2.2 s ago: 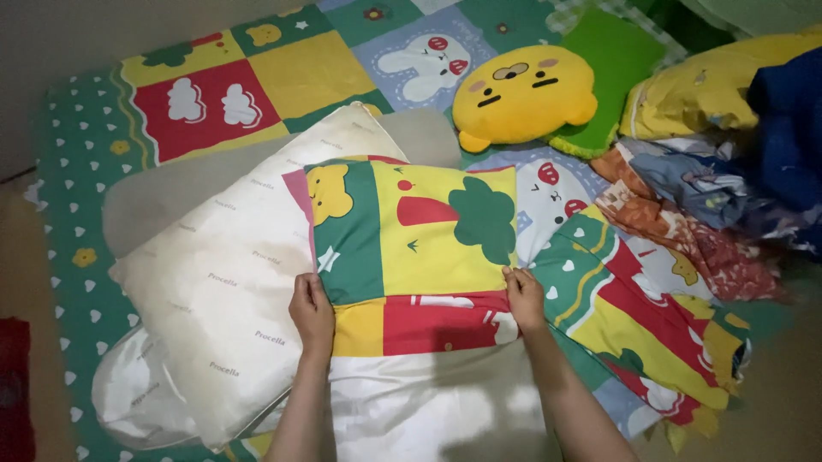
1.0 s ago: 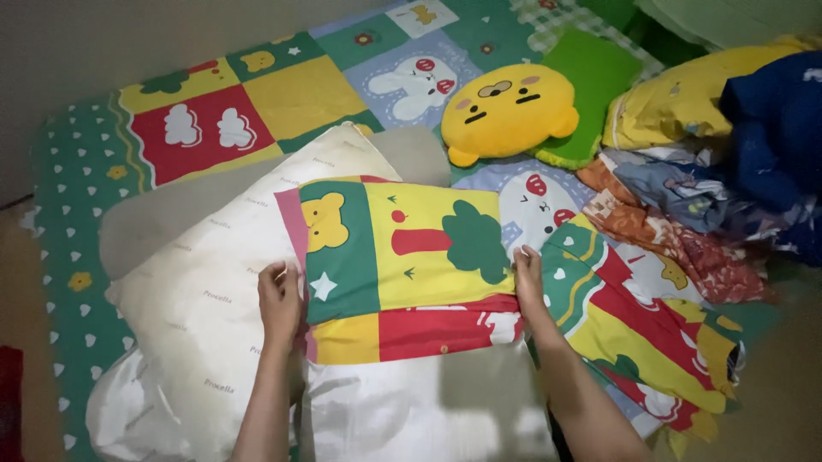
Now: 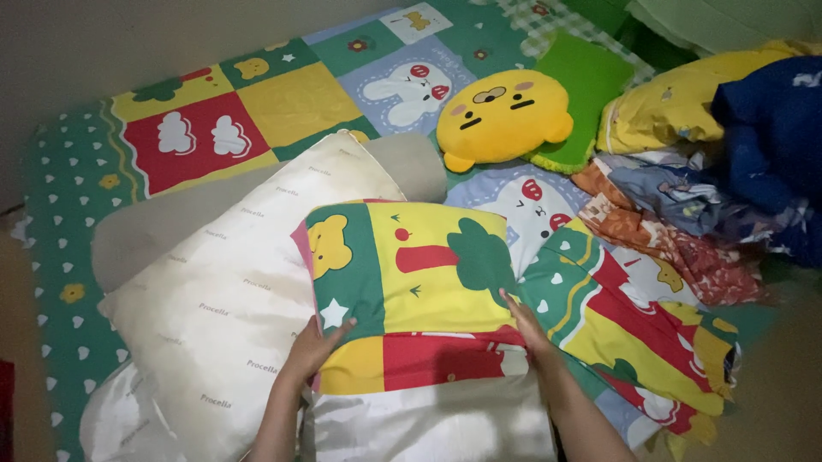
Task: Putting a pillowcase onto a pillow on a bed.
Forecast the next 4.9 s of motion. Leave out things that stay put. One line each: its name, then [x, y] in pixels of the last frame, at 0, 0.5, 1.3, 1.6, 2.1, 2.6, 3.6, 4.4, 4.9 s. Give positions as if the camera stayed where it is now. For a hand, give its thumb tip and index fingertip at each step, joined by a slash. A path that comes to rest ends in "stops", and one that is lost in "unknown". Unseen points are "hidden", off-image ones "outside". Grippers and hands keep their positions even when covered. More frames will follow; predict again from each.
colorful patchwork pillowcase with pink trim: [414, 293] [414, 284] [395, 241] [398, 242] [397, 236] [400, 239] [405, 248] [408, 259] [405, 256]
white satin pillow: [426, 417] [424, 406] [422, 377] [423, 380] [423, 377] [424, 378] [422, 394] [425, 402] [424, 401]
left hand: [352, 320]/[332, 311] [344, 312]/[339, 299] [332, 280]/[305, 268] [321, 320]/[298, 304] [356, 323]/[339, 287] [346, 320]/[349, 306] [359, 340]/[314, 292] [351, 335]/[320, 316] [351, 333]/[356, 313]
right hand: [503, 292]/[495, 304] [496, 281]/[498, 270] [481, 270]/[496, 253] [508, 298]/[511, 292] [495, 301]/[494, 278] [482, 308]/[494, 296] [486, 317]/[507, 283] [512, 310]/[514, 308] [496, 313]/[501, 304]

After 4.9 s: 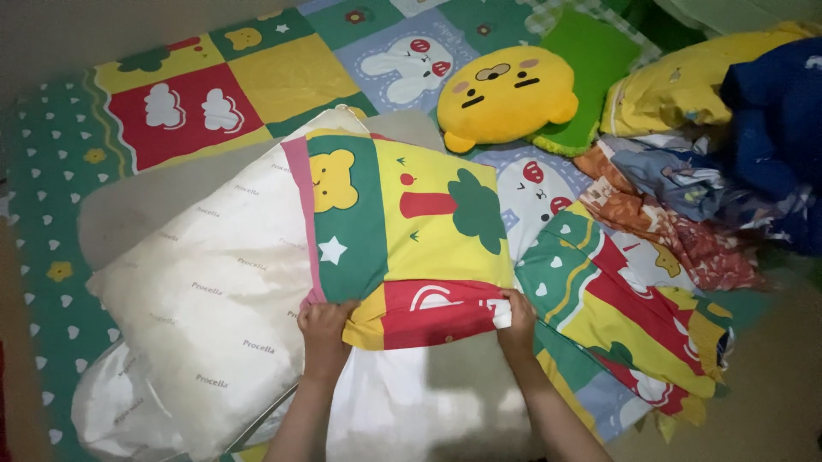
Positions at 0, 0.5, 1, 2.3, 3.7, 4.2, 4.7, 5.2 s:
colorful patchwork pillowcase with pink trim: [406, 244] [406, 243] [409, 244] [411, 242] [388, 217] [395, 234] [398, 213] [412, 233]
white satin pillow: [424, 390] [424, 390] [422, 388] [426, 385] [400, 364] [410, 380] [412, 353] [415, 383]
left hand: [351, 322]/[356, 302] [356, 326]/[363, 311] [377, 321]/[382, 308] [356, 328]/[338, 296] [301, 304]/[289, 281] [342, 327]/[332, 299] [329, 285]/[312, 271] [320, 300]/[310, 285]
right hand: [497, 302]/[502, 293] [487, 315]/[499, 292] [444, 332]/[464, 303] [503, 317]/[510, 291] [495, 288]/[492, 274] [481, 305]/[479, 296] [496, 282]/[501, 272] [525, 303]/[511, 297]

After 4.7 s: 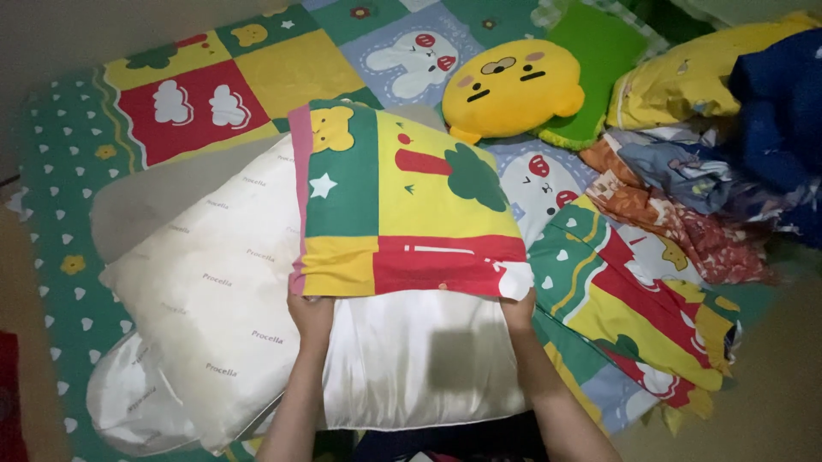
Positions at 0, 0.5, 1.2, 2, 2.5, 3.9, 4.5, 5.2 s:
colorful patchwork pillowcase with pink trim: [403, 208] [417, 228] [421, 232] [398, 210] [400, 220] [406, 236] stops
white satin pillow: [419, 346] [422, 376] [421, 385] [403, 359] [400, 372] [403, 388] [413, 397] [406, 377]
left hand: [336, 279]/[319, 265] [327, 294]/[317, 279] [357, 310]/[332, 268] [305, 280]/[291, 272] [301, 304]/[292, 291] [308, 319]/[304, 321] [311, 328]/[308, 326] [345, 323]/[343, 302]
right hand: [502, 277]/[507, 266] [531, 297]/[518, 292] [510, 295]/[516, 274] [491, 285]/[492, 273] [510, 304]/[505, 287] [520, 324]/[514, 314] [520, 342]/[515, 323] [503, 313]/[505, 308]

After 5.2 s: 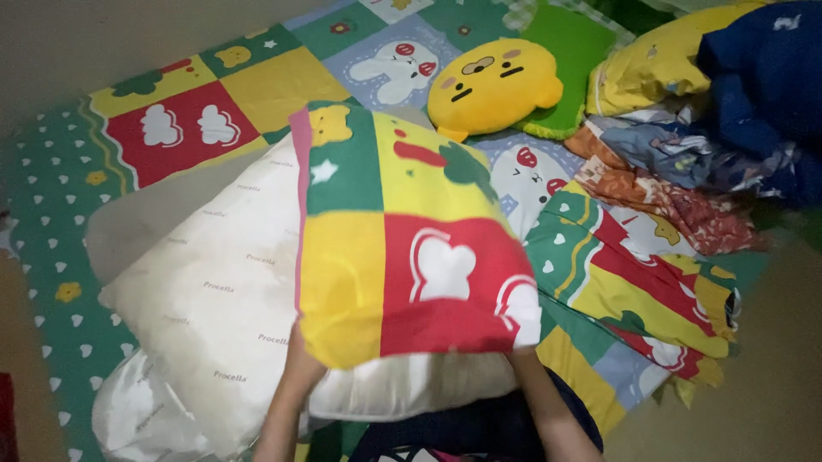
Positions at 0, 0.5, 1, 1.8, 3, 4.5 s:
colorful patchwork pillowcase with pink trim: [406, 241] [335, 149] [346, 186] [354, 205] [357, 200] [370, 221]
white satin pillow: [411, 382] [360, 296] [375, 317] [380, 338] [387, 308] [402, 331]
left hand: [346, 329]/[343, 309] [263, 252]/[228, 223] [263, 275]/[260, 265] [250, 328]/[254, 308] [252, 295]/[263, 279] [263, 380]/[239, 347]
right hand: [502, 313]/[503, 308] [446, 213]/[453, 189] [468, 248]/[465, 241] [482, 282]/[468, 282] [500, 264]/[482, 249] [537, 280]/[529, 277]

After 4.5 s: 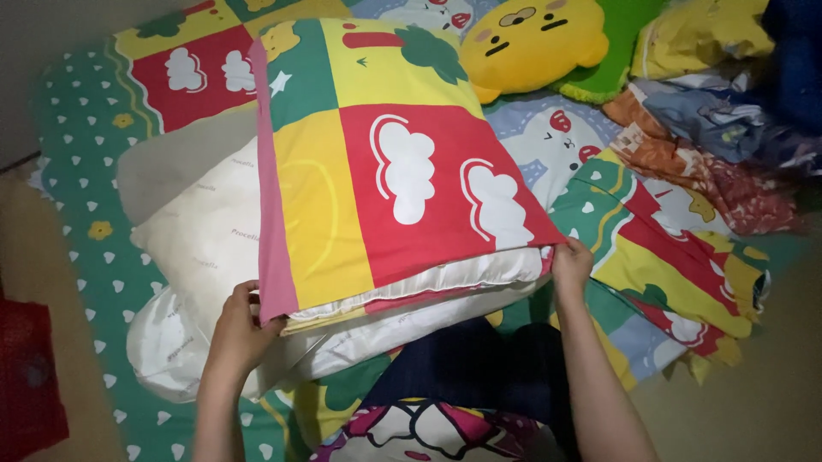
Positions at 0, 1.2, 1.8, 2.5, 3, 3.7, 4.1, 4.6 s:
white satin pillow: [419, 282] [415, 293] [414, 299] [416, 298] [445, 289] [437, 295] [436, 291] [444, 271]
left hand: [282, 317]/[260, 284] [303, 321]/[292, 318] [279, 321]/[263, 306] [302, 330]/[305, 313] [420, 288]/[420, 278] [432, 289]/[429, 282] [431, 279]/[427, 271] [425, 255]/[425, 242]
right hand: [560, 242]/[552, 239] [526, 269]/[532, 266] [516, 284]/[522, 261] [532, 287]/[536, 275] [441, 315]/[444, 303] [442, 308]/[442, 304] [441, 311]/[439, 308] [444, 316]/[441, 314]

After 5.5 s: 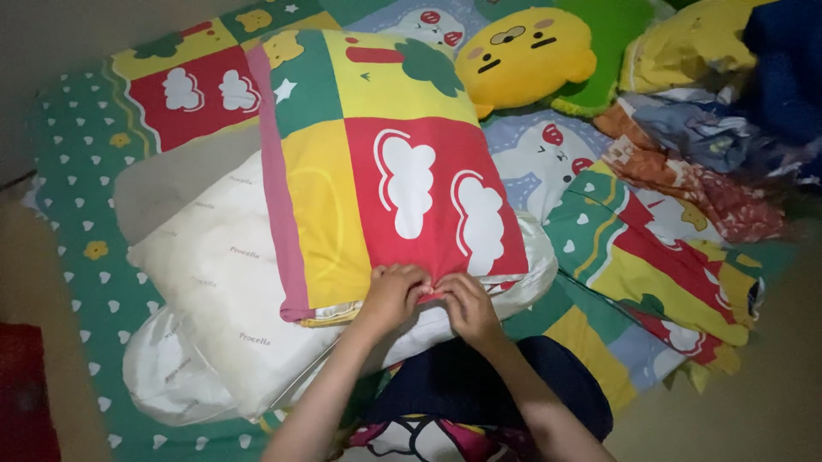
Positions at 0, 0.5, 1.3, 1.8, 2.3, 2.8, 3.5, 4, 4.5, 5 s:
colorful patchwork pillowcase with pink trim: [388, 177] [388, 179] [386, 175] [388, 174] [390, 180] [383, 188] [409, 207] [407, 227] [416, 207] [413, 248]
white satin pillow: [388, 193] [387, 194] [386, 190] [388, 190] [390, 193] [383, 199] [408, 215] [407, 229] [416, 211] [413, 251]
left hand: [423, 289]/[426, 282] [421, 300]/[422, 295] [421, 293]/[425, 290] [430, 300]/[426, 297] [425, 294]/[423, 298] [299, 237]/[271, 224] [315, 266]/[312, 252] [311, 250]/[301, 257] [348, 228]/[334, 209] [311, 274]/[295, 258]
right hand: [444, 297]/[442, 292] [434, 302]/[435, 295] [429, 302]/[436, 295] [433, 302]/[437, 296] [437, 299]/[439, 296] [526, 244]/[543, 233] [556, 254]/[561, 236] [543, 236]/[528, 254] [506, 231]/[518, 212] [514, 284]/[530, 258]

